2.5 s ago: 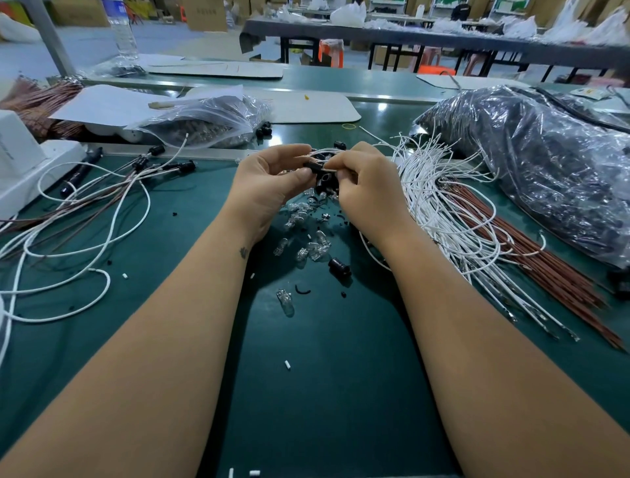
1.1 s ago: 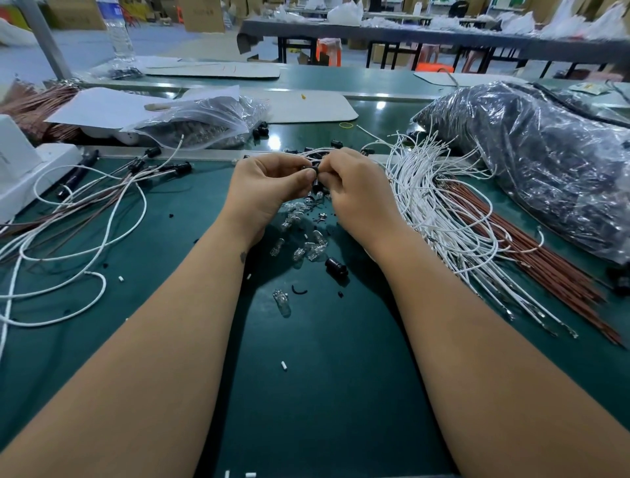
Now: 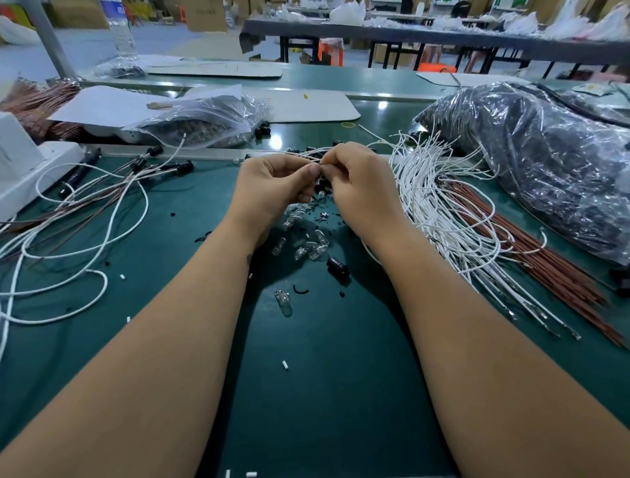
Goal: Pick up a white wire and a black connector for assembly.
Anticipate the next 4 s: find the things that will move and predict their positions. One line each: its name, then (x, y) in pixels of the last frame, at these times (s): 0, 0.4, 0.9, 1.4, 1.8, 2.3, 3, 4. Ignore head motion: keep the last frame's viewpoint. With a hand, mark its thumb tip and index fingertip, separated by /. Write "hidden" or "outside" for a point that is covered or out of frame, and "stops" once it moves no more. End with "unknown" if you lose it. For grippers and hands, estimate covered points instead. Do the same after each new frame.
black connector: (319, 169) (313, 165) (319, 172) (309, 168) (300, 164) (311, 161) (298, 158) (314, 162)
left hand: (315, 171)/(316, 170) (313, 173)/(310, 159) (314, 177)/(316, 170) (286, 161)/(293, 150) (318, 168)/(313, 161) (314, 163)/(314, 163) (295, 163)/(294, 151) (311, 174)/(306, 149)
right hand: (330, 167)/(324, 169) (330, 171)/(326, 168) (331, 176)/(324, 176) (348, 162)/(344, 162) (330, 171)/(328, 171) (335, 174)/(330, 174) (337, 167)/(333, 169) (338, 163)/(336, 166)

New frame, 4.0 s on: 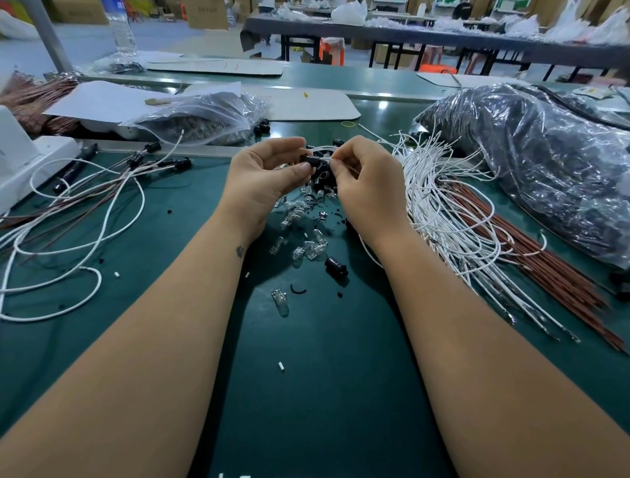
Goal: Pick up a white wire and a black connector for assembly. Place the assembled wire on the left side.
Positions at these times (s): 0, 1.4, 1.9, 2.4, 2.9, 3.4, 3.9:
white wire: (328, 162) (317, 161) (325, 158) (371, 134) (370, 138) (325, 159) (325, 160)
black connector: hidden hidden hidden hidden hidden (295, 153) (309, 155)
left hand: (310, 173)/(305, 147) (301, 158)/(302, 157) (302, 155)/(300, 150) (338, 199)/(352, 190) (360, 235)/(359, 219) (292, 160)/(286, 147) (305, 162)/(303, 146)
right hand: (337, 161)/(335, 164) (330, 161)/(332, 171) (342, 156)/(341, 165) (388, 140)/(385, 147) (378, 143)/(376, 150) (339, 163)/(335, 166) (334, 164)/(331, 167)

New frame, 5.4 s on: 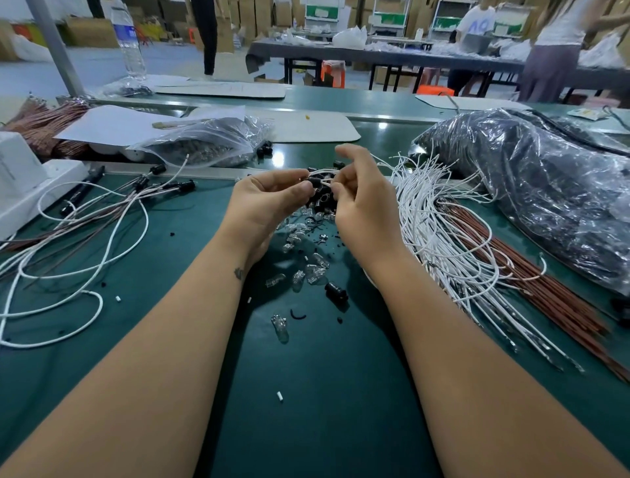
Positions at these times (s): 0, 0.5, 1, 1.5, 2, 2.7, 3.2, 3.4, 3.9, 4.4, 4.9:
white wire: (327, 183) (335, 195) (185, 162) (194, 241) (176, 267) (173, 261) (174, 259) (172, 262) (167, 267) (164, 262) (165, 246)
black connector: (315, 181) (320, 188) (361, 178) (340, 177) (320, 192) (299, 176) (304, 180) (306, 180) (319, 184) (322, 189) (326, 190)
left hand: (308, 191)/(308, 177) (311, 197)/(315, 183) (186, 168)/(185, 170) (269, 173)/(281, 178) (277, 186)/(295, 184) (292, 181)/(298, 178) (294, 185)/(301, 185) (292, 182)/(300, 184) (306, 185)/(309, 183) (311, 188)/(312, 190) (313, 193)/(318, 193)
right hand: (339, 186)/(335, 154) (322, 194)/(316, 178) (362, 175)/(363, 173) (345, 178)/(345, 178) (326, 188)/(327, 194) (338, 183)/(337, 176) (340, 182)/(333, 174) (344, 177)/(338, 169) (336, 178)/(333, 180) (335, 182)/(332, 182) (332, 185)/(332, 183)

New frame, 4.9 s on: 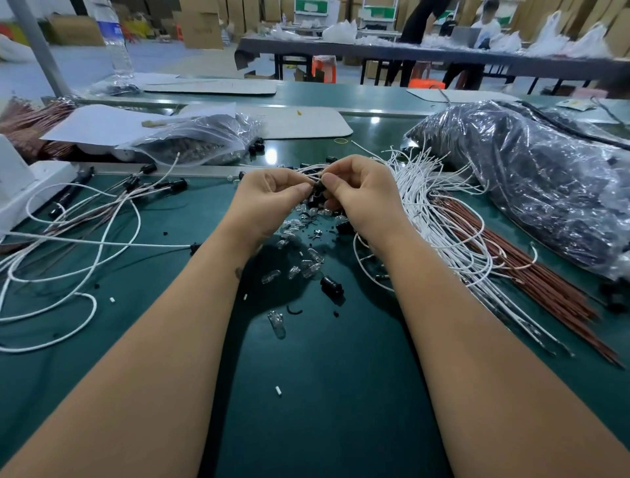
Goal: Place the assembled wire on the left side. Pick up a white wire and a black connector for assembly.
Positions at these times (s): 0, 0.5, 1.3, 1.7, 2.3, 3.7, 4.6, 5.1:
white wire: (157, 245) (185, 239) (195, 236) (191, 238) (175, 240) (161, 243) (164, 250) (161, 262)
black connector: (319, 185) (333, 211) (333, 196) (321, 168) (304, 164) (324, 181) stops
brown wire: hidden hidden (440, 185) (459, 83) (395, 169) (415, 151) (364, 166) (298, 184)
left hand: (305, 188)/(310, 188) (325, 207)/(330, 211) (326, 194)/(332, 197) (314, 172)/(318, 174) (293, 169)/(297, 171) (313, 184)/(317, 183) (279, 186)/(284, 171) (307, 185)/(313, 184)
right hand: (324, 180)/(324, 178) (488, 205)/(491, 202) (456, 191)/(449, 192) (479, 71)/(477, 75) (364, 164)/(361, 161) (353, 167)/(351, 167) (341, 165)/(338, 168) (354, 162)/(348, 169)

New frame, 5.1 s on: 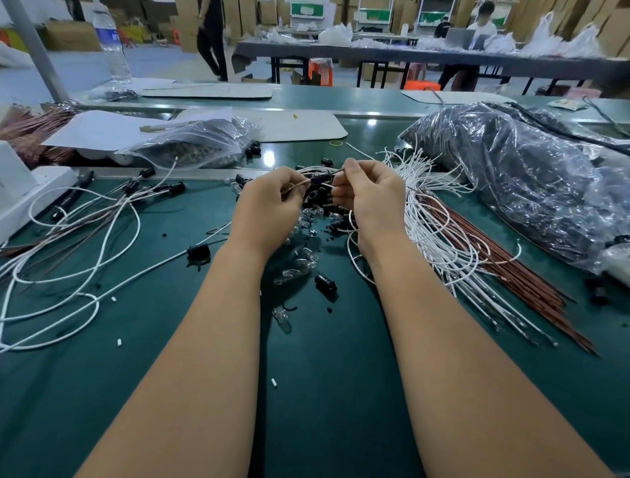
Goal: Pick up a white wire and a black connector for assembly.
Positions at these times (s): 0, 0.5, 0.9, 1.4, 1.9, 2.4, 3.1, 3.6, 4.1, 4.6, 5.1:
black connector: (315, 180) (316, 177) (315, 177) (322, 177) (318, 180) (301, 178) (307, 182) (312, 182) (320, 189) stops
brown wire: (294, 185) (214, 231) (214, 233) (214, 239) (205, 243) (197, 248) stops
left hand: (303, 186)/(308, 186) (305, 181)/(307, 184) (302, 183)/(304, 188) (310, 183)/(315, 190) (308, 188)/(313, 191) (291, 189)/(300, 191) (298, 190)/(304, 195) (302, 190)/(309, 197) stops
right hand: (348, 164)/(342, 170) (338, 171)/(336, 170) (340, 169)/(333, 167) (336, 170)/(332, 172) (321, 182)/(324, 185) (306, 218)/(298, 213) (326, 185)/(327, 175) (342, 171)/(331, 168) (335, 177)/(330, 177) (331, 185)/(327, 183) (333, 186)/(329, 188)

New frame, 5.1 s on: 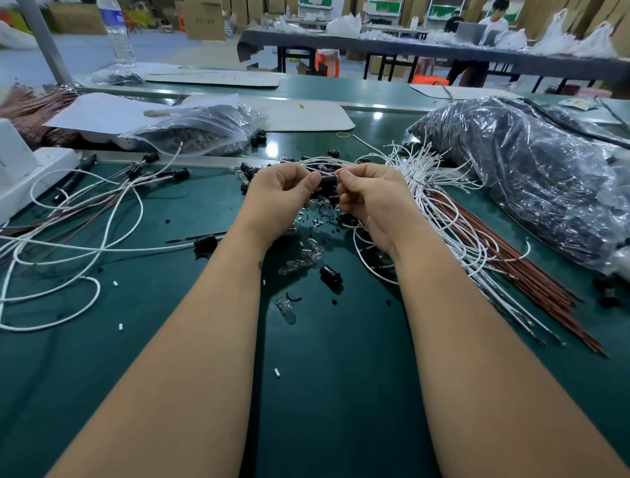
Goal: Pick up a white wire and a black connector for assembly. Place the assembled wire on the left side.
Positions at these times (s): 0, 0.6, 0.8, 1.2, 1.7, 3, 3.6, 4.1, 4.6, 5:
white wire: (153, 249) (156, 246) (153, 246) (124, 240) (114, 228) stops
black connector: (328, 183) (323, 179) (321, 175) (333, 153) (178, 172) stops
brown wire: (202, 237) (203, 233) (202, 233) (313, 154) (68, 210) stops
white wire: hidden hidden hidden hidden (314, 158) (338, 139) (336, 130) (324, 164) (349, 165) (343, 165)
left hand: (317, 174)/(316, 191) (314, 170)/(313, 188) (312, 167)/(313, 182) (306, 166)/(312, 178) (140, 184)/(141, 139) (315, 165)/(318, 108) (292, 151)/(300, 159) (308, 170)/(306, 182) (334, 197)/(321, 204) (349, 217)/(352, 202)
right hand: (340, 177)/(336, 179) (332, 179)/(330, 181) (330, 175)/(328, 179) (339, 156)/(343, 147) (359, 163)/(347, 152) (362, 138)/(354, 140) (382, 131)/(378, 133) (342, 152)/(330, 158) (365, 159)/(365, 157) (364, 166)/(367, 158)

